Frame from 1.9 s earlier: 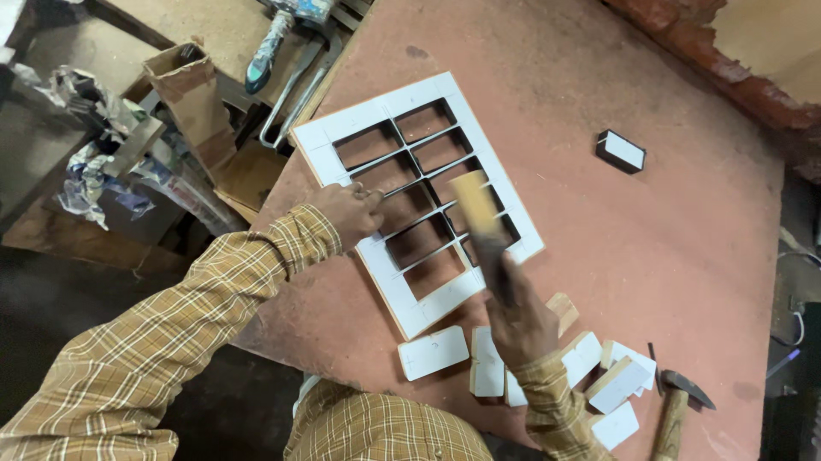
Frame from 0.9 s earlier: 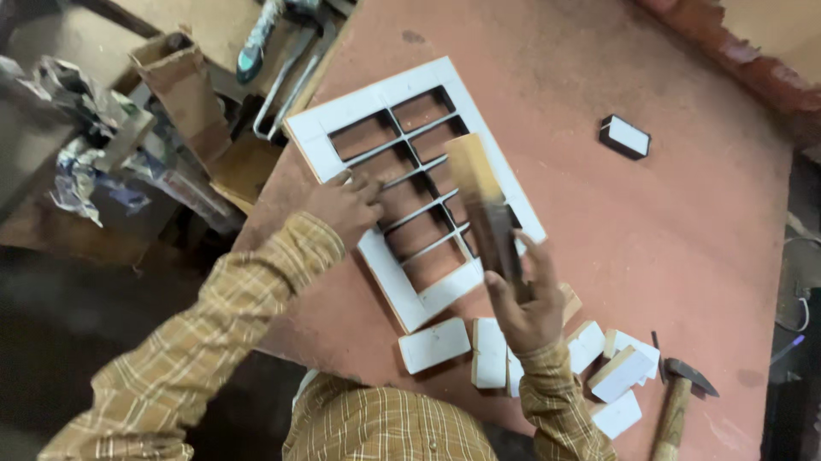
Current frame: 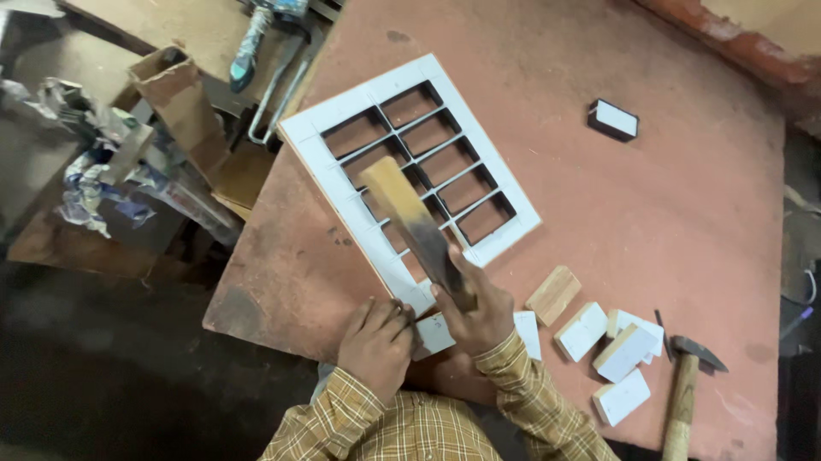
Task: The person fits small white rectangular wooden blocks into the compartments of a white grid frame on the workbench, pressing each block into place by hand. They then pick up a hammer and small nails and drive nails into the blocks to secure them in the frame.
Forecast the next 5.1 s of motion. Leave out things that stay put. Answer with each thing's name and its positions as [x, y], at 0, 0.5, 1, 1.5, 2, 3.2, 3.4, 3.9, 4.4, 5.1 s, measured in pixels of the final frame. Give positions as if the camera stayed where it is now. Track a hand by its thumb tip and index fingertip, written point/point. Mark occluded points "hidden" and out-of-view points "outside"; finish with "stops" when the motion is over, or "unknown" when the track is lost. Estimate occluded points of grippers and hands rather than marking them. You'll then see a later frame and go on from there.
stained wooden stick: [418, 233] [440, 239] [549, 186] [590, 170] stops
black rectangular metal loop: [613, 120] [613, 120] [613, 120] [613, 120] [639, 134] [425, 316] [406, 310] [442, 265] [431, 252] [433, 254]
white wooden block: [432, 334] [432, 334] [432, 334] [432, 334] [432, 332] [485, 316] stops
white wooden block: [616, 118] [616, 118] [616, 118] [616, 118] [644, 131] [529, 354] [554, 326] [565, 327] stops
left hand: [408, 343]/[409, 314] [404, 344]/[406, 316] [409, 345]/[399, 331] [402, 340]/[386, 328] [423, 356]/[403, 321] [429, 338]/[428, 335] [417, 338]/[421, 325] [398, 290]/[404, 260] [402, 264]/[406, 260] [388, 262]/[384, 263]
right hand: [435, 283]/[453, 240] [455, 291]/[475, 253] [546, 233]/[574, 205] [608, 140]/[650, 82] [623, 124]/[639, 109] [514, 352]/[528, 306] [534, 313]/[578, 276] [466, 271]/[447, 229] [462, 245]/[437, 220] [415, 281]/[424, 281]

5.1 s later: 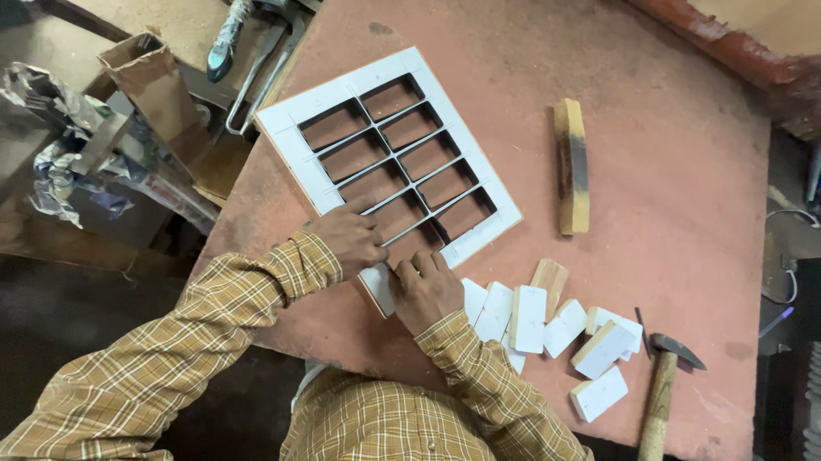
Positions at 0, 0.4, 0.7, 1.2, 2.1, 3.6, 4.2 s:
stained wooden stick: [572, 166] [572, 166] [572, 166] [572, 164] [624, 213] [500, 256] [534, 216]
black rectangular metal loop: [413, 248] [413, 248] [414, 247] [396, 161] stops
left hand: [367, 256]/[364, 257] [366, 257]/[369, 259] [370, 258]/[371, 258] [391, 275]/[399, 255] [397, 281]/[396, 277] [384, 325]/[390, 298] [386, 263]/[385, 241]
right hand: [394, 276]/[403, 275] [395, 277]/[405, 276] [393, 274]/[403, 273] [536, 203]/[585, 182] [600, 201]/[618, 180] [455, 253]/[467, 234] [498, 202]/[509, 190]

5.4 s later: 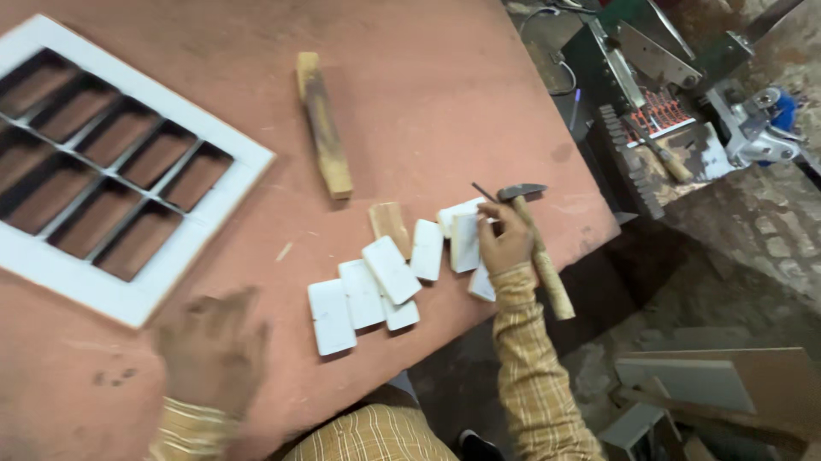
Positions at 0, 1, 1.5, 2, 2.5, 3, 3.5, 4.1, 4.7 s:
thin metal nail punch: [486, 195] [486, 195] [465, 189] [458, 232] [450, 280] [460, 206] [412, 220] [453, 198] [421, 230]
white wooden block: [362, 295] [362, 295] [362, 295] [362, 295] [362, 295] [362, 295] [362, 295] [330, 260] [320, 261]
white wooden block: [400, 310] [378, 277] [326, 302] stops
white wooden block: [391, 269] [331, 271] [270, 280] [270, 280] [270, 280] [270, 280] [337, 223] [359, 225] [359, 225]
white wooden block: [389, 225] [389, 225] [389, 225] [389, 225] [379, 205] [394, 206] [381, 207] stops
white wooden block: [458, 215] [458, 215] [458, 215] [458, 211] [459, 215] [440, 207] [412, 209] [429, 218] [429, 218]
white wooden block: [464, 241] [464, 241] [444, 232] [369, 304] [377, 312] stops
white wooden block: hidden hidden hidden [440, 223] [431, 283] [426, 303] [426, 303] [426, 303] [419, 288]
white wooden block: [482, 284] [482, 284] [482, 284] [482, 284] [482, 284] [482, 284] [482, 284] [482, 284] [489, 259]
left hand: [265, 326]/[253, 286] [369, 307]/[369, 282] [462, 272]/[470, 222] [389, 327]/[354, 278] [382, 211]/[368, 203] [384, 218]/[380, 197] [367, 230]/[339, 211] [311, 269]/[285, 244] [403, 347]/[381, 314]
right hand: [481, 216]/[480, 204] [477, 215]/[479, 214] [460, 186]/[464, 184] [462, 226]/[460, 187] [427, 313]/[441, 277] [444, 227]/[453, 199] [390, 235]/[394, 209] [454, 207]/[440, 195] [449, 296]/[431, 285]

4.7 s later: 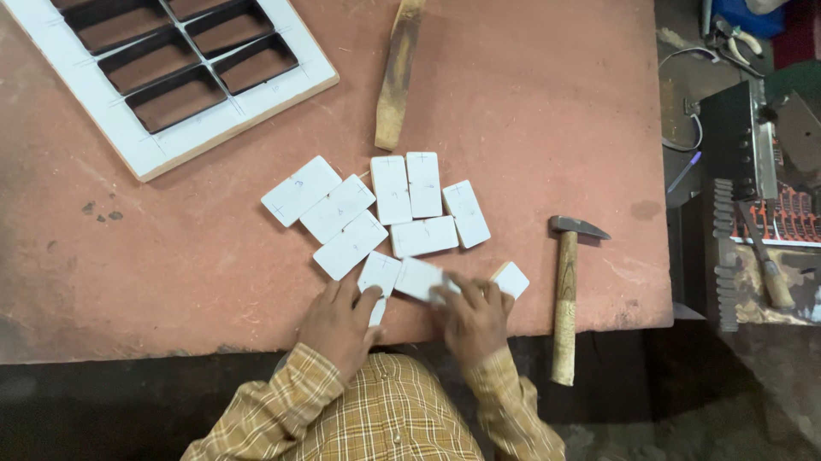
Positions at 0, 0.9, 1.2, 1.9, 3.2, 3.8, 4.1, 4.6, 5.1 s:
wooden-handled hammer: [566, 271] [642, 291] [587, 374] [549, 346] [531, 302] [438, 284] [446, 292] [490, 306] [499, 308]
thin metal nail punch: [450, 219] [357, 247] [366, 232] [375, 231] [402, 238] [413, 241] [412, 242] [399, 240] [403, 241]
white wooden block: [425, 280] [435, 261] stops
white wooden block: [507, 283] [498, 299] stops
left hand: [381, 330]/[374, 287] [363, 232]/[365, 227] [385, 233]/[376, 227] [387, 229]/[373, 210] [397, 245]/[401, 232] [403, 248]/[409, 236] [402, 245]/[408, 236] [405, 242]/[403, 234] [413, 247]/[406, 244]
right hand: [451, 303]/[438, 283] [593, 322]/[605, 322] [507, 321]/[507, 342] [478, 308]/[485, 324] [494, 304]/[496, 291] [464, 317]/[462, 266] [462, 319]/[464, 263] [487, 328]/[505, 280] [493, 334]/[510, 285]

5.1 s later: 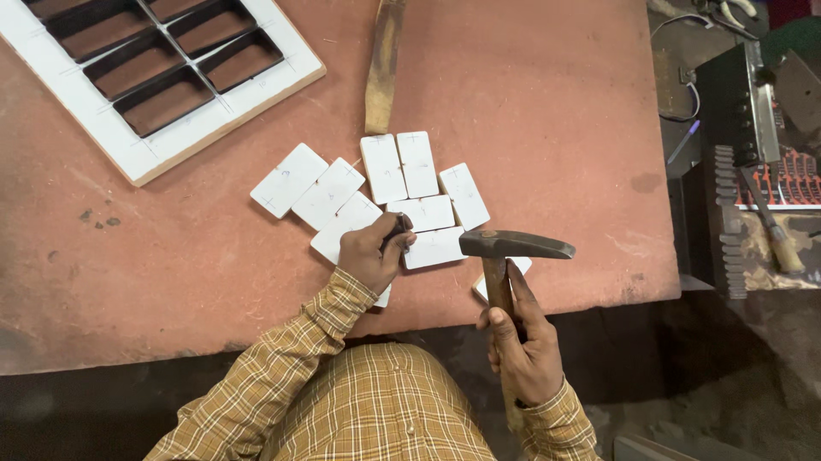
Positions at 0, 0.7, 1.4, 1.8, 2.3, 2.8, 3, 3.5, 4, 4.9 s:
wooden-handled hammer: [499, 284] [485, 281] [471, 280] [540, 267] [525, 281] [526, 286] [523, 286] [510, 285] [504, 247] [529, 269]
thin metal nail punch: [402, 228] [421, 238] [425, 244] [421, 237] [387, 192] [385, 193] [385, 194] [388, 193] [413, 206] [420, 216]
left hand: [412, 233]/[404, 231] [421, 246]/[422, 231] [418, 251]/[424, 240] [424, 240]/[408, 239] [401, 196]/[386, 193] [398, 201]/[385, 198] [399, 200]/[384, 198] [401, 201]/[387, 198] [406, 215]/[408, 206] [416, 223]/[411, 215]
right hand: [497, 314]/[512, 264] [485, 309]/[501, 258] [481, 317]/[487, 267] [528, 289]/[552, 240] [515, 302]/[535, 255] [516, 307]/[537, 259] [515, 307]/[537, 260] [501, 306]/[522, 259] [485, 264]/[518, 209] [521, 289]/[540, 244]

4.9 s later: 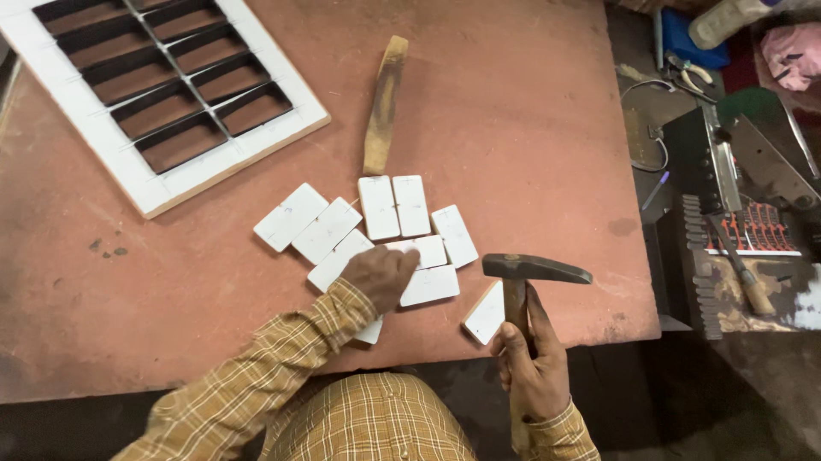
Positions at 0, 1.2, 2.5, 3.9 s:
wooden-handled hammer: [516, 307] [541, 305] [561, 221] [552, 243]
thin metal nail punch: [413, 255] [432, 190] [462, 207] [400, 165]
left hand: [409, 261]/[404, 253] [440, 194]/[432, 196] [453, 215]/[457, 208] [405, 169]/[401, 164]
right hand: [507, 327]/[525, 284] [535, 319]/[548, 285] [550, 248]/[577, 196] [505, 221]/[514, 239]

